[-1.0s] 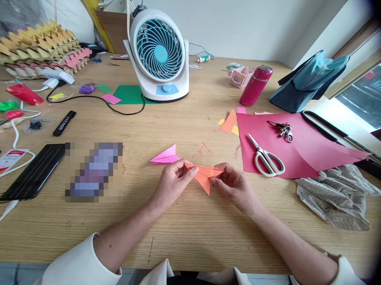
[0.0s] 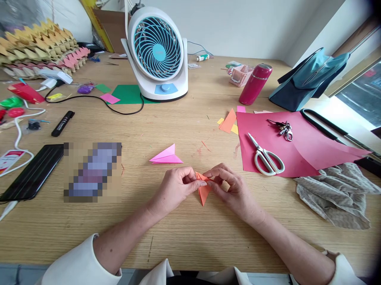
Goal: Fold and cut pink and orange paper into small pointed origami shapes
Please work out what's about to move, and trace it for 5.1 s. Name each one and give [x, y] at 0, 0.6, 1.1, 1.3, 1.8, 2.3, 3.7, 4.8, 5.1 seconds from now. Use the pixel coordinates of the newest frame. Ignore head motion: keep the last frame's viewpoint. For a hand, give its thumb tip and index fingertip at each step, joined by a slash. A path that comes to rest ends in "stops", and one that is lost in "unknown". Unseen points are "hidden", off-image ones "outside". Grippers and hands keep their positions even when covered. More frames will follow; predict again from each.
orange folded origami paper: [204, 188] [203, 187] [214, 170] [215, 171] [214, 171] [219, 166] [221, 162] stops
pink folded origami paper: [167, 156] [167, 156] [169, 156] [171, 157] [179, 159] [193, 171] [201, 179] [194, 184] [194, 184]
left hand: [205, 182]/[191, 187] [204, 178]/[194, 182] [164, 154]/[163, 154] [166, 156]/[164, 157] [176, 155]/[173, 154] [188, 167]/[191, 161] [191, 166]/[191, 165] [193, 173]/[193, 166] [192, 163]/[192, 167]
right hand: [209, 182]/[204, 179] [210, 182]/[209, 184] [224, 171]/[224, 172] [223, 171]/[222, 172] [222, 171]/[220, 172] [226, 167]/[224, 156] [206, 180]/[209, 183] [207, 190]/[202, 186] [212, 191]/[203, 183]

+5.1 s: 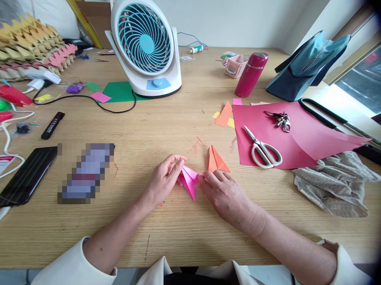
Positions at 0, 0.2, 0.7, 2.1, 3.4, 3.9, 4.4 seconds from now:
pink folded origami paper: [189, 180] [192, 182] [200, 182] [200, 183] [198, 182] [195, 183] [200, 186]
left hand: [186, 160]/[187, 163] [185, 167]/[192, 172] [191, 188]/[203, 180] [203, 219]/[204, 183] [204, 212]/[204, 180] [201, 218]/[207, 185] [192, 201]/[199, 184]
right hand: [208, 187]/[199, 179] [209, 188]/[201, 182] [218, 173]/[221, 181] [218, 184]/[216, 185] [210, 170]/[215, 179] [206, 177]/[214, 181] [209, 178]/[217, 183]

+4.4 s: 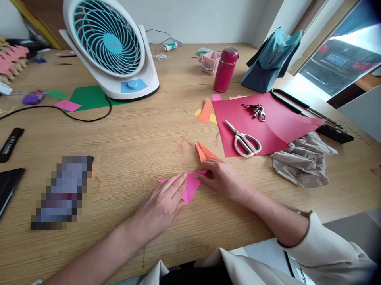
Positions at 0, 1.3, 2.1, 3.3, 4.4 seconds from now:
left hand: [184, 200]/[189, 183] [178, 187]/[185, 179] [178, 185]/[187, 176] [179, 188]/[187, 182] [176, 190]/[187, 182]
right hand: [198, 176]/[205, 179] [193, 186]/[189, 186] [197, 190]/[188, 189] [197, 190]/[192, 193] [199, 191]/[191, 191]

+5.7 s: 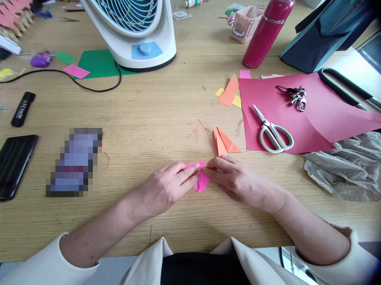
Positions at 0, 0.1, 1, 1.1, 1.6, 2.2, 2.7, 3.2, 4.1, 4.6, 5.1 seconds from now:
pink folded origami paper: [201, 177] [201, 176] [202, 177] [202, 177] [200, 175] [197, 176] [199, 180] [200, 185] [196, 185] stops
left hand: [186, 181]/[200, 173] [187, 182]/[201, 174] [198, 186]/[205, 170] [197, 186]/[205, 169] [195, 203]/[206, 183] [191, 174]/[194, 163] [196, 169]/[190, 168] [198, 177]/[186, 183] [193, 172]/[190, 177] [183, 171]/[183, 178] [174, 169]/[170, 179]
right hand: [215, 177]/[206, 180] [217, 177]/[207, 180] [226, 179]/[210, 186] [226, 179]/[210, 186] [229, 178]/[216, 188] [213, 183]/[203, 186] [213, 183]/[205, 188] [212, 185]/[208, 194] [211, 187]/[206, 194] [212, 187]/[208, 195] [211, 187]/[210, 194]

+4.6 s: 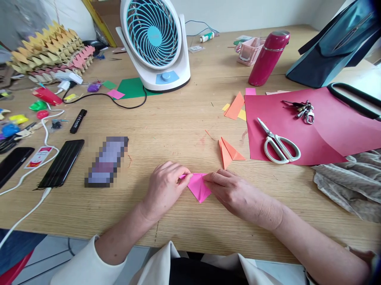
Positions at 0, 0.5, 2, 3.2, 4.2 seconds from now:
left hand: [189, 173]/[189, 180] [181, 170]/[177, 179] [193, 190]/[204, 185] [199, 179]/[196, 182] [195, 190]/[204, 183]
right hand: [214, 189]/[210, 197] [214, 190]/[213, 197] [213, 191]/[204, 188] [216, 193]/[207, 193] [216, 193]/[207, 190]

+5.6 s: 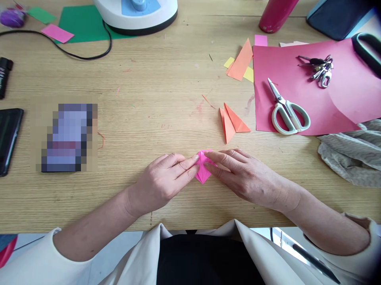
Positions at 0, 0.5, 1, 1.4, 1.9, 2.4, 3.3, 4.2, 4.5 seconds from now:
left hand: [188, 172]/[204, 167] [189, 177]/[205, 172] [188, 180]/[204, 174] [189, 182]/[204, 175] [190, 179]/[205, 174] [191, 179]/[207, 172] [191, 180]/[209, 172] [190, 180]/[204, 164] [186, 183]/[200, 165]
right hand: [222, 175]/[203, 167] [222, 176]/[206, 170] [219, 181]/[210, 180] [218, 180]/[208, 179] [219, 175]/[211, 178] [220, 177]/[205, 176] [220, 188]/[203, 182] [217, 188]/[202, 183] [218, 187]/[205, 185]

